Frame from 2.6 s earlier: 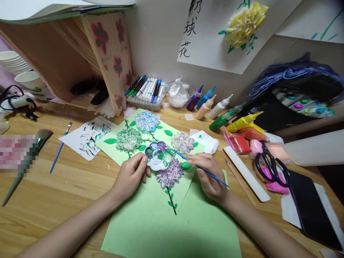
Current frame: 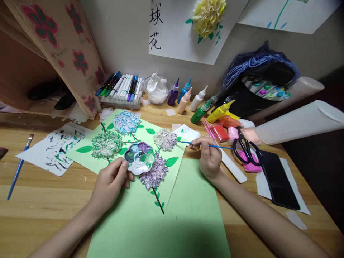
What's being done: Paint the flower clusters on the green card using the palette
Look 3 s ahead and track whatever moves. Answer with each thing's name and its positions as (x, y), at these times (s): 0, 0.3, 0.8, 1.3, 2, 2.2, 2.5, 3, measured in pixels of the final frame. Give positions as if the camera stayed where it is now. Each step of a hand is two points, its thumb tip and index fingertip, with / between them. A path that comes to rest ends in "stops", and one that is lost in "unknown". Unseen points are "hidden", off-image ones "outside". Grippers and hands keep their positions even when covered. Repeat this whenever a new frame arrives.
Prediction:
thin blue paintbrush: (205, 145) (205, 145) (208, 150) (202, 163) (179, 169) (178, 170) (184, 170) (182, 167)
right hand: (204, 142)/(193, 145) (205, 143)/(193, 146) (205, 146)/(194, 150) (200, 164)/(187, 160) (177, 171)/(164, 165) (176, 173)/(163, 167) (182, 172)/(168, 166) (180, 169)/(166, 163)

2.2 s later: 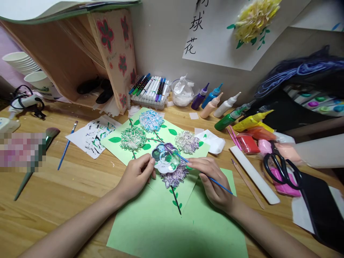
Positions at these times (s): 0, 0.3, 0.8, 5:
thin blue paintbrush: (203, 173) (211, 173) (208, 171) hidden
right hand: (200, 175)/(187, 166) (208, 176)/(193, 167) (205, 173)/(191, 164) unknown

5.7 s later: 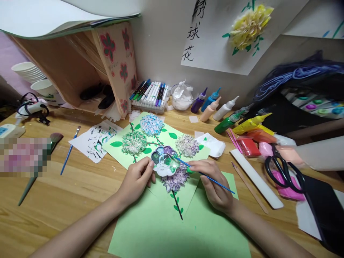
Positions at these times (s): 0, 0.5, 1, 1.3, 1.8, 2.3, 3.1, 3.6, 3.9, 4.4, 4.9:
thin blue paintbrush: (202, 174) (235, 161) (234, 173) (233, 174) (231, 178) (230, 175) (217, 176) (209, 177) (208, 177) (210, 180) (204, 180)
right hand: (203, 177)/(191, 171) (231, 158)/(222, 158) (225, 171)/(215, 169) (225, 171)/(216, 171) (226, 174)/(215, 174) (226, 173)/(217, 174) unknown

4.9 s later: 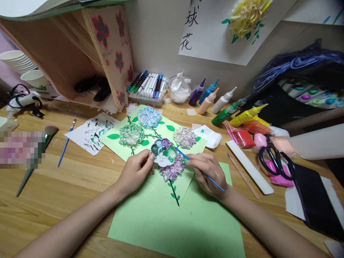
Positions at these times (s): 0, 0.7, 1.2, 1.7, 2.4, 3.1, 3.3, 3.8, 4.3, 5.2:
thin blue paintbrush: (199, 168) (195, 168) (192, 167) (190, 167) (234, 156) (229, 155) (229, 156) (235, 161) (237, 161) (230, 167)
right hand: (195, 167)/(187, 163) (193, 169)/(183, 160) (193, 170)/(180, 161) (192, 171)/(179, 162) (236, 154)/(223, 156) (227, 154)/(215, 155) (226, 155)/(215, 155) (228, 160)/(216, 158) (232, 161)/(220, 158) (226, 169)/(212, 163)

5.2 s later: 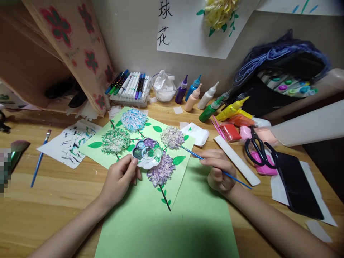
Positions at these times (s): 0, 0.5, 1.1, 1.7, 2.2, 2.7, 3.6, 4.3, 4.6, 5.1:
thin blue paintbrush: (215, 167) (193, 169) (191, 168) (190, 170) (188, 169) (215, 164) (213, 159) (215, 151) stops
right hand: (212, 169)/(198, 164) (192, 173)/(179, 165) (190, 173)/(177, 165) (189, 174)/(176, 167) (187, 174)/(174, 166) (218, 165)/(200, 161) (210, 159)/(199, 158) (214, 148)/(203, 149) (219, 147)/(205, 149) (216, 149)/(203, 152)

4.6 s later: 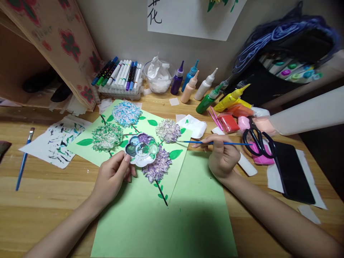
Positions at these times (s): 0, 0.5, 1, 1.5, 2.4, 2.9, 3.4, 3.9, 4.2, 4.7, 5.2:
white flower-shaped paint palette: (142, 149) (142, 150) (142, 150) (143, 150) (145, 155) (145, 156) (146, 156) (142, 151) stops
thin blue paintbrush: (214, 143) (212, 144) (214, 147) (204, 153) (185, 164) (186, 159) (186, 148) (211, 134) (213, 137) (214, 135) (215, 130)

